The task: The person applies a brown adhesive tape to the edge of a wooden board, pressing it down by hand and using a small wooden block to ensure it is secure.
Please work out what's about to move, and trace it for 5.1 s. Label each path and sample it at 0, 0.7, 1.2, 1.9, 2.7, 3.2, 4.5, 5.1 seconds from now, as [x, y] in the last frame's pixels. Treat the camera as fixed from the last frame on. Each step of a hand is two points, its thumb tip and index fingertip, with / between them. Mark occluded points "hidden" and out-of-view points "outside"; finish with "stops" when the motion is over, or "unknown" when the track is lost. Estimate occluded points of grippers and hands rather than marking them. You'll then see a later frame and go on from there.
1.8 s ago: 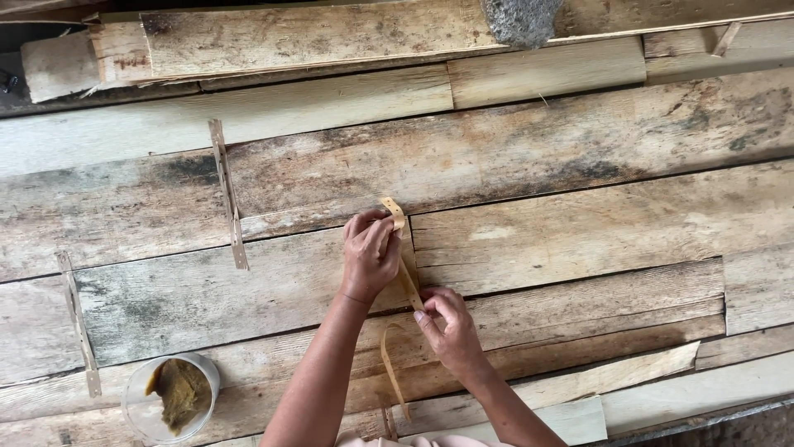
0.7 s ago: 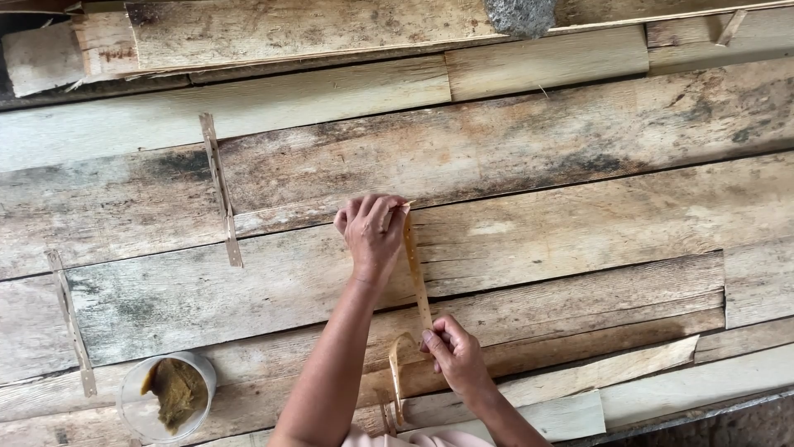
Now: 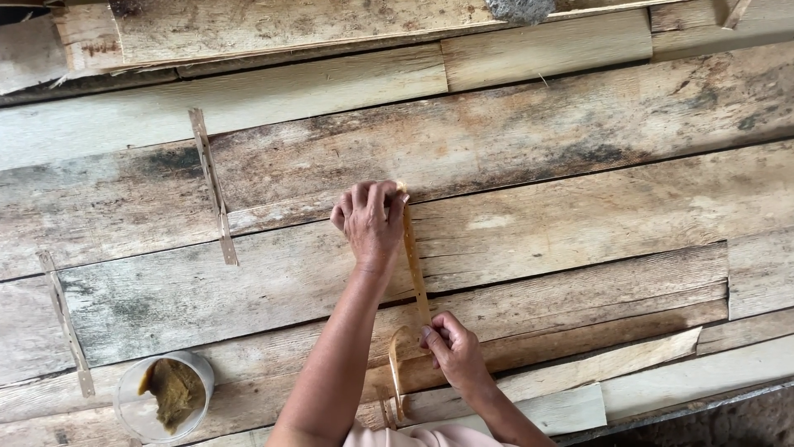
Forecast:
brown perforated tape strip: [418, 283] [418, 290] [420, 302] [422, 305] [421, 303] [422, 302] [422, 280] [424, 290]
left hand: [404, 196]/[393, 194] [410, 211]/[410, 190] [409, 217]/[408, 189] [416, 241]/[409, 188] [400, 254]/[421, 226] [421, 264]/[420, 227] [414, 350]/[417, 324] [418, 313]/[413, 275]
right hand: [425, 331]/[427, 339] [420, 338]/[424, 341] [422, 351]/[422, 352] [425, 351]/[424, 352] [421, 342]/[423, 344] [421, 339]/[422, 340] [432, 349]/[447, 328] [430, 350]/[446, 329]

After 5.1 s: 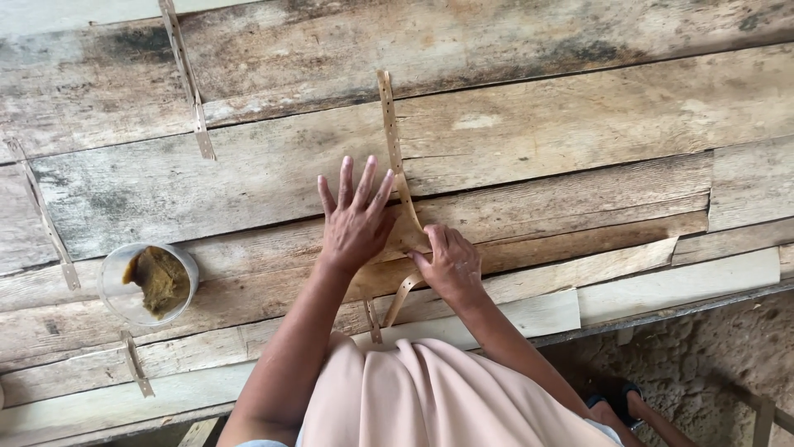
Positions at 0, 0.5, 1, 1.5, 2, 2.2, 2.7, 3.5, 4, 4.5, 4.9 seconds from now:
brown perforated tape strip: [404, 192] [405, 194] [403, 202] [404, 203] [404, 202] [402, 201] [402, 185] [398, 175] [392, 141] [394, 144] [390, 127]
short brown tape strip: hidden hidden hidden hidden hidden hidden hidden hidden [464, 125] [480, 100] [466, 97]
left hand: [398, 214]/[393, 173] [390, 181]/[391, 148] [399, 178]/[403, 144] [400, 177]/[402, 143] [405, 172]/[403, 142] [406, 176]/[404, 142] [409, 205]/[404, 146] [410, 224]/[402, 144] [411, 224]/[393, 141] stops
right hand: [411, 256]/[426, 233] [417, 238]/[416, 244] [410, 242]/[408, 247] [410, 243]/[408, 248] [406, 243]/[405, 252] [405, 239]/[404, 251] [404, 240]/[404, 252] [381, 247]/[381, 254] [407, 120]/[446, 109] [377, 100]/[423, 83] [376, 58]/[427, 43]

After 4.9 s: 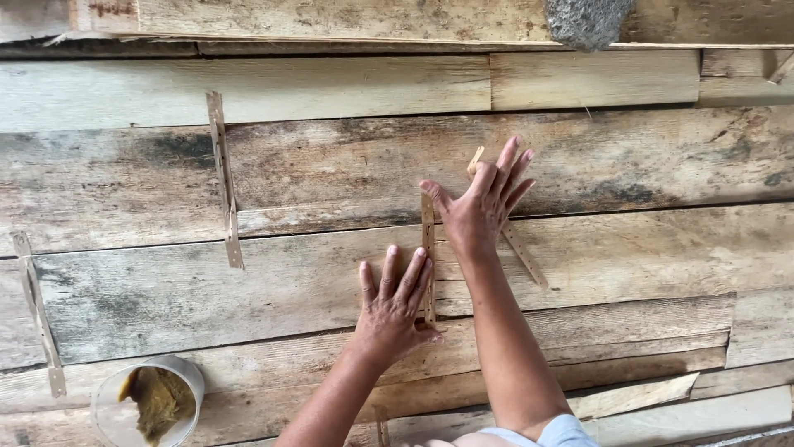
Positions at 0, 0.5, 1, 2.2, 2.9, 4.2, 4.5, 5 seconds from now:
short brown tape strip: [509, 233] [518, 249] [510, 251] outside [190, 424] [313, 446] outside [343, 434]
clear plastic cup with brown sponge: [149, 401] [149, 401] [149, 401] [149, 401] [149, 401] [345, 425] outside outside
left hand: [437, 344]/[432, 263] [437, 344]/[432, 267] [431, 348]/[434, 271] outside outside outside outside outside
right hand: [421, 184]/[472, 172] [414, 238]/[468, 209] [417, 289]/[460, 271] outside [209, 411]/[200, 371] [379, 433]/[331, 398] outside/[339, 433] outside

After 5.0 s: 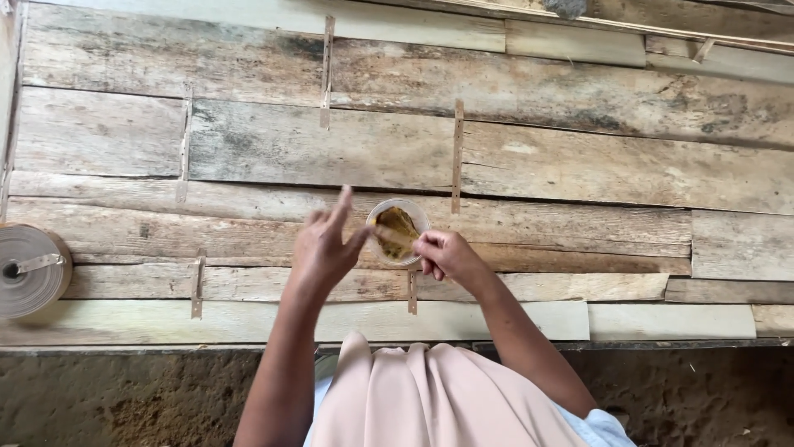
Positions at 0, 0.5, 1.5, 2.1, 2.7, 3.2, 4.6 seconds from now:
short brown tape strip: [396, 236] [407, 236] [485, 251] [578, 154] [587, 52] [528, 25] [508, 51]
left hand: [374, 237]/[369, 198] [393, 273]/[400, 224] [483, 221]/[484, 216] [573, 144]/[586, 121] [558, 62]/[537, 24] [494, 52]/[497, 33] [509, 53]/[513, 32]
right hand: [415, 253]/[415, 262] [412, 244]/[411, 254] [482, 247]/[475, 234] [562, 156]/[561, 129] [580, 55]/[574, 63] [532, 31]/[527, 35] [516, 51]/[517, 60]

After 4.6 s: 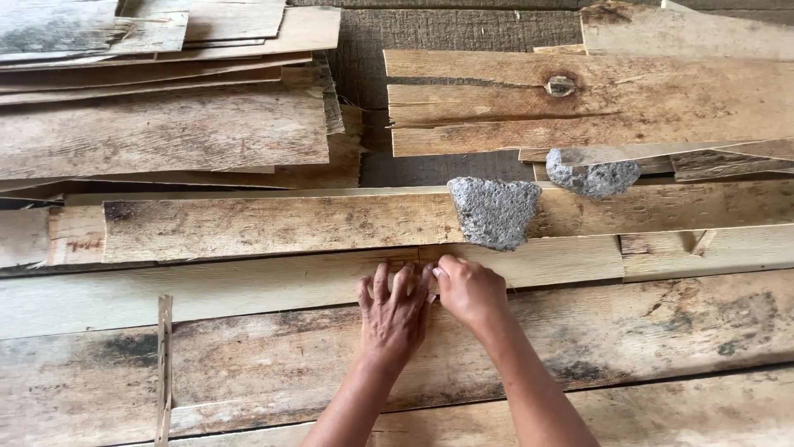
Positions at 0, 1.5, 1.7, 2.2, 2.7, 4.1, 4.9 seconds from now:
short brown tape strip: [429, 276] [413, 284] [410, 285] [400, 281] hidden [426, 281] [424, 291]
left hand: [426, 298]/[428, 269] [403, 288]/[398, 274] [400, 289]/[398, 276] [397, 301]/[395, 273] [409, 317]/[412, 277] [388, 289]/[405, 240] [427, 313]/[425, 262]
right hand: [440, 278]/[444, 284] [425, 262]/[438, 259] [429, 262]/[448, 255] [399, 281]/[443, 260] [418, 280]/[450, 256] [431, 304]/[429, 309] [421, 296]/[417, 310]

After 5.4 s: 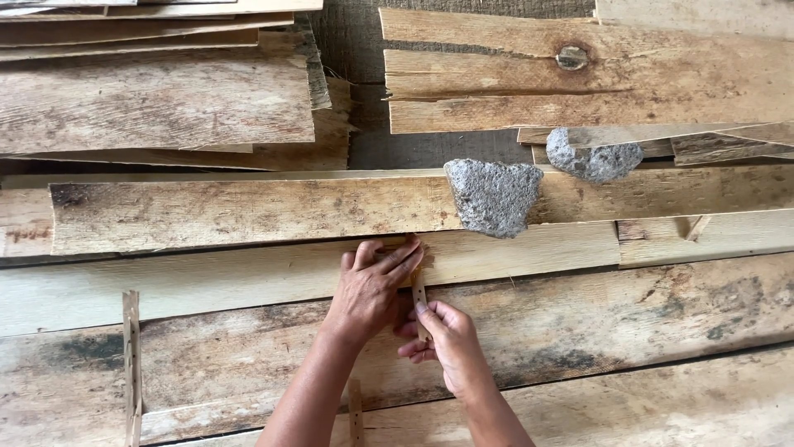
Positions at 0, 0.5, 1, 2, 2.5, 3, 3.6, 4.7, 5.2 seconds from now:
short brown tape strip: [419, 293] [419, 301] [416, 310] hidden hidden hidden hidden [464, 350] outside
left hand: [403, 291]/[421, 250] [422, 291]/[420, 248] [420, 299]/[419, 248] [424, 310]/[406, 238] [419, 311]/[405, 238] [421, 310]/[406, 238] [422, 312]/[408, 239] [407, 314]/[427, 301] outside
right hand: [417, 306]/[410, 317] [417, 314]/[411, 331] [411, 320]/[403, 324] [436, 272]/[432, 259] [419, 252]/[431, 247] [423, 251]/[433, 247] [432, 269]/[428, 270] [469, 353]/[473, 349] outside

